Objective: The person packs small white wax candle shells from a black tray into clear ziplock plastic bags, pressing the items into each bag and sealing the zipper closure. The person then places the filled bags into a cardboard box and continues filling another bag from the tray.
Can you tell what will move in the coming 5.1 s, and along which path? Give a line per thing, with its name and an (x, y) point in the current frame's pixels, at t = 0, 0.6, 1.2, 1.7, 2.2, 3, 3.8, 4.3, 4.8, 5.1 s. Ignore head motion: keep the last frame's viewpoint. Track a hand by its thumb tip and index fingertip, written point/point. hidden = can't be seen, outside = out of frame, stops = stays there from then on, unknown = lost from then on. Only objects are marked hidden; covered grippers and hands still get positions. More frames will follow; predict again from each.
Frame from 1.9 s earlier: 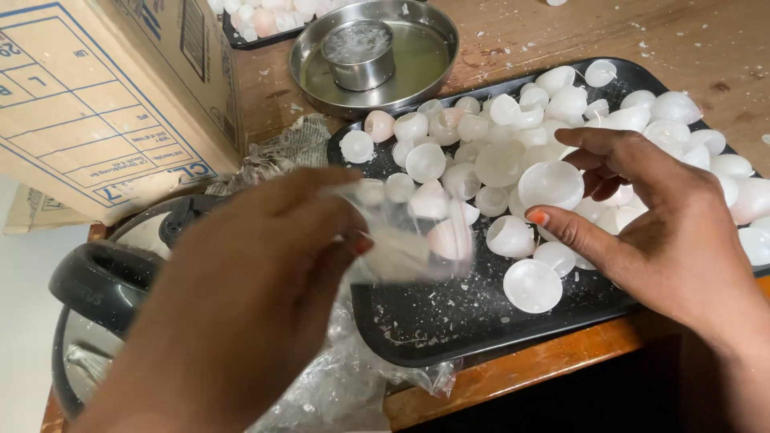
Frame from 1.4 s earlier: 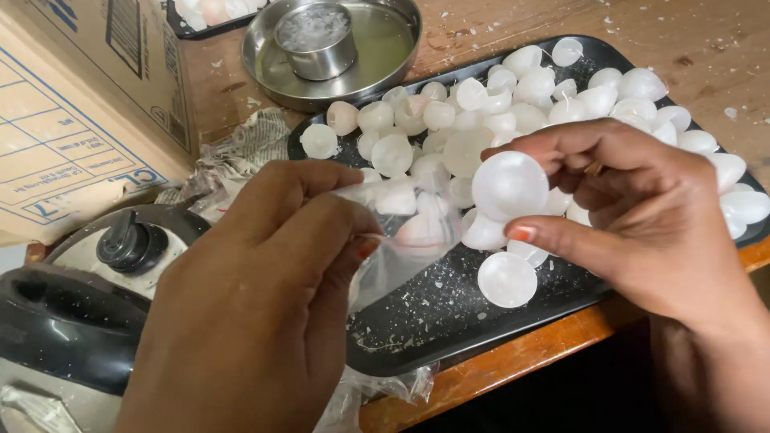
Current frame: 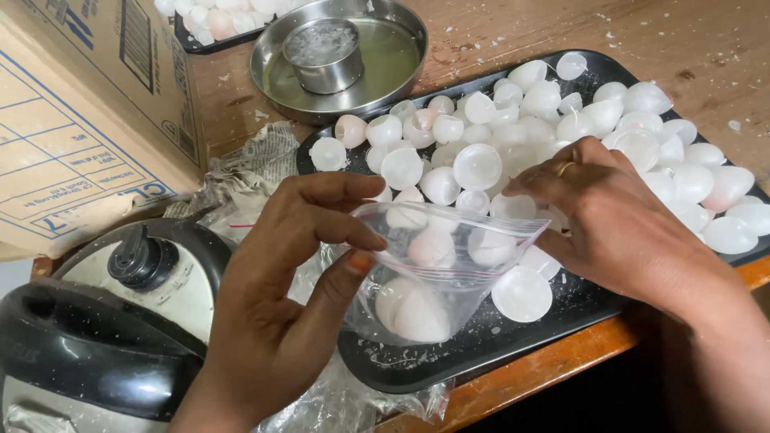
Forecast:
clear ziplock bag: (431, 274) (434, 285) (446, 273) (423, 272) (457, 228) (405, 225) (384, 226) (403, 237) (413, 260) (422, 257)
white wax candle shell: hidden (533, 271) (481, 249) (430, 287) (452, 251) (413, 224) (376, 241) (380, 258) hidden hidden
left hand: (367, 257)/(369, 249) (420, 281)/(426, 267) (447, 322)/(443, 315) (388, 289)/(374, 232) (463, 358)/(443, 242) (409, 267)/(411, 200) (425, 293)/(409, 216) (426, 287)/(405, 206) (411, 295)/(395, 227) (421, 305)/(390, 187)
right hand: (538, 237)/(513, 187) (602, 302)/(596, 218) (506, 285)/(524, 234) (520, 272)/(502, 259) (553, 215)/(543, 196) (517, 248)/(527, 148) (455, 314)/(451, 206) (459, 314)/(453, 219) (526, 176)/(522, 138) (521, 208)/(474, 136)

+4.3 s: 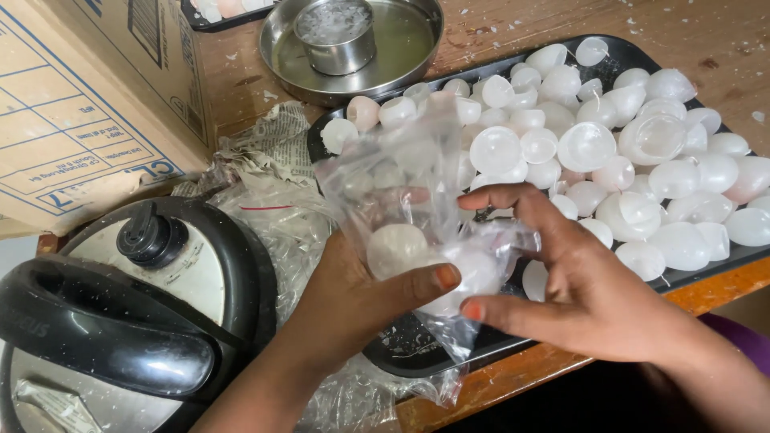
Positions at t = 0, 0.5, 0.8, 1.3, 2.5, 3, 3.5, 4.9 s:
clear ziplock bag: (421, 229) (430, 253) (444, 250) (447, 255) (516, 267) (706, 416) (665, 317) (650, 219)
white wax candle shell: (496, 150) (496, 150) (495, 153) (539, 119) hidden hidden hidden hidden
left hand: (448, 281)/(423, 197) (428, 288)/(410, 218) (447, 300)/(409, 177) (430, 270)/(402, 174) (433, 258)/(420, 236) (607, 401)/(586, 369) (567, 294)/(554, 263) (598, 174)/(588, 155)
right hand: (477, 309)/(471, 212) (550, 169)/(548, 130) (539, 203)/(494, 127) (597, 140)/(571, 106) (645, 209)/(621, 217) outside (699, 230)/(644, 213) (621, 180)/(605, 169)

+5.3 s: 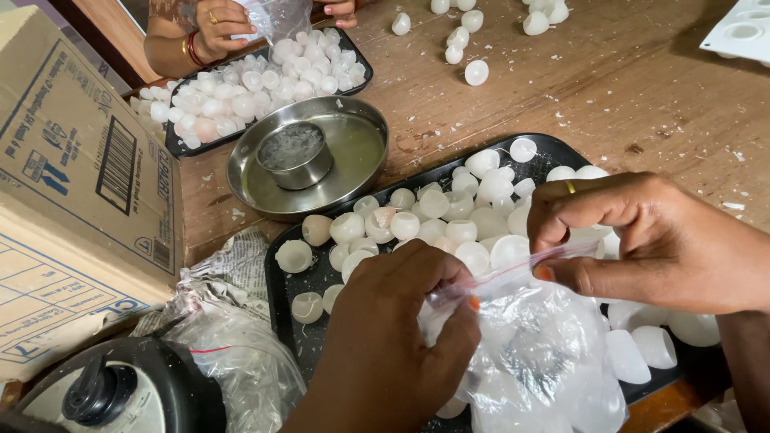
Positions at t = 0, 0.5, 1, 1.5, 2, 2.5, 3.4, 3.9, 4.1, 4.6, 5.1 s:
clear ziplock bag: (535, 349) (529, 354) (523, 353) (521, 356) (517, 361) (514, 352) (509, 354) stops
left hand: (472, 319)/(462, 298) (475, 321)/(466, 304) (472, 312)/(458, 299) (468, 311)/(455, 297) (462, 300)/(453, 292) (458, 297)/(450, 287) (454, 297)/(448, 289) (455, 298)/(451, 288) (455, 299)/(450, 292) (457, 299)/(448, 285) (442, 306)/(439, 298)
right hand: (557, 283)/(536, 274) (530, 302)/(514, 294) (516, 293)/(500, 284) (512, 283)/(505, 272) (515, 274)/(509, 269) (515, 257)/(507, 242) (505, 281)/(492, 266) (499, 282)/(483, 268) (501, 282)/(484, 271) (491, 293)/(475, 277) (498, 279)/(487, 265)

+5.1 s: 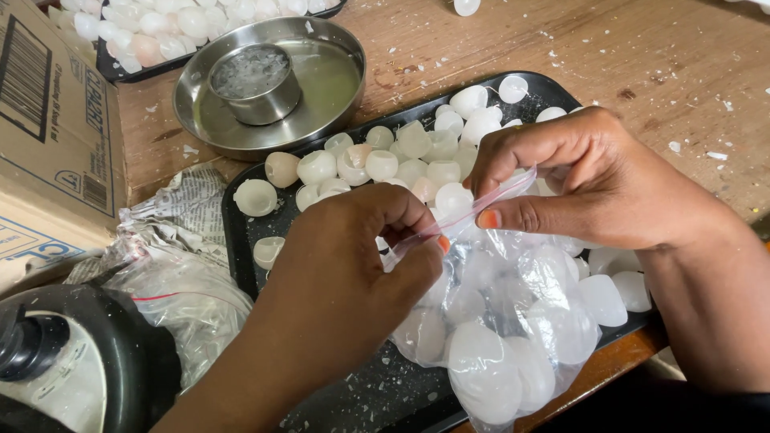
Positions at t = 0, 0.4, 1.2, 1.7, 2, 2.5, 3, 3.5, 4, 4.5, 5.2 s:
clear ziplock bag: (499, 307) (498, 304) (504, 302) (510, 308) (510, 308) (508, 307) (507, 310) (509, 305) (499, 296) (530, 321) outside
left hand: (432, 252)/(428, 246) (431, 248)/(425, 239) (404, 263)/(399, 258) (433, 262)/(423, 238) (441, 257)/(428, 245) (441, 255)/(431, 235) (439, 252)/(433, 239) (436, 247)/(430, 237) (421, 256)/(411, 249) (413, 311)/(400, 308) outside
right hand: (494, 224)/(483, 209) (490, 226)/(482, 217) (493, 229)/(487, 221) (481, 237)/(474, 225) (485, 235)/(474, 221) (489, 237)/(466, 223) (490, 235)/(470, 220) (491, 219)/(489, 206) (530, 212)/(523, 204) (633, 241)/(607, 230) outside

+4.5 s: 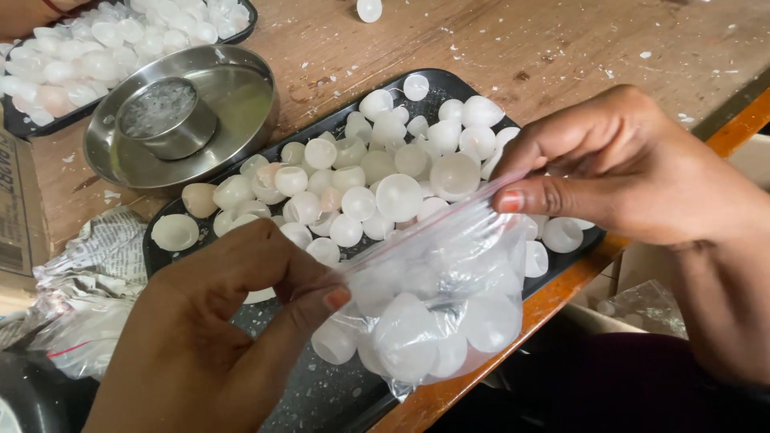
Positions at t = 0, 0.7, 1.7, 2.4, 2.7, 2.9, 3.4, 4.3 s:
clear ziplock bag: (439, 295) outside (683, 284) (612, 276) (624, 293) (626, 295) (634, 303) (617, 306)
clear ziplock bag with wax shells: hidden hidden outside outside outside outside outside (711, 346)
left hand: (336, 303)/(325, 302) outside (677, 284)/(639, 248) (637, 269)/(594, 258) (620, 290)/(598, 276) (621, 293)/(599, 275) (631, 292)/(604, 276) (619, 302)/(585, 285)
right hand: (517, 211)/(497, 205) outside (706, 279)/(693, 279) (626, 278)/(616, 285) (661, 287)/(678, 286) (660, 316)/(687, 308) (679, 333)/(674, 326) (691, 385)/(691, 371)

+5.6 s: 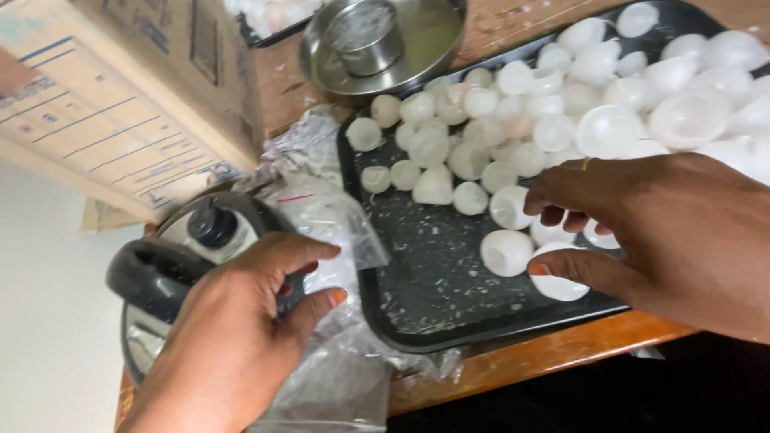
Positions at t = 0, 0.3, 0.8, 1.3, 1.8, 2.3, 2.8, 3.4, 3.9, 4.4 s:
empty clear ziplock bag: (319, 223) (319, 223) (319, 223) (346, 265) (318, 254) (320, 257) (349, 239) (425, 194) (401, 215) (408, 213)
left hand: (342, 303)/(337, 254) (383, 310)/(348, 279) (386, 278)/(345, 267) (359, 247)/(342, 244) (337, 288)/(312, 285) (298, 258)/(292, 267) unknown
right hand: (536, 271)/(540, 214) (512, 283)/(516, 236) (508, 275)/(513, 228) (500, 271)/(507, 226) (499, 272)/(506, 227) (497, 277)/(505, 230) (500, 267)/(511, 229) (496, 266)/(502, 232) (507, 264)/(507, 240) (529, 274)/(529, 224)

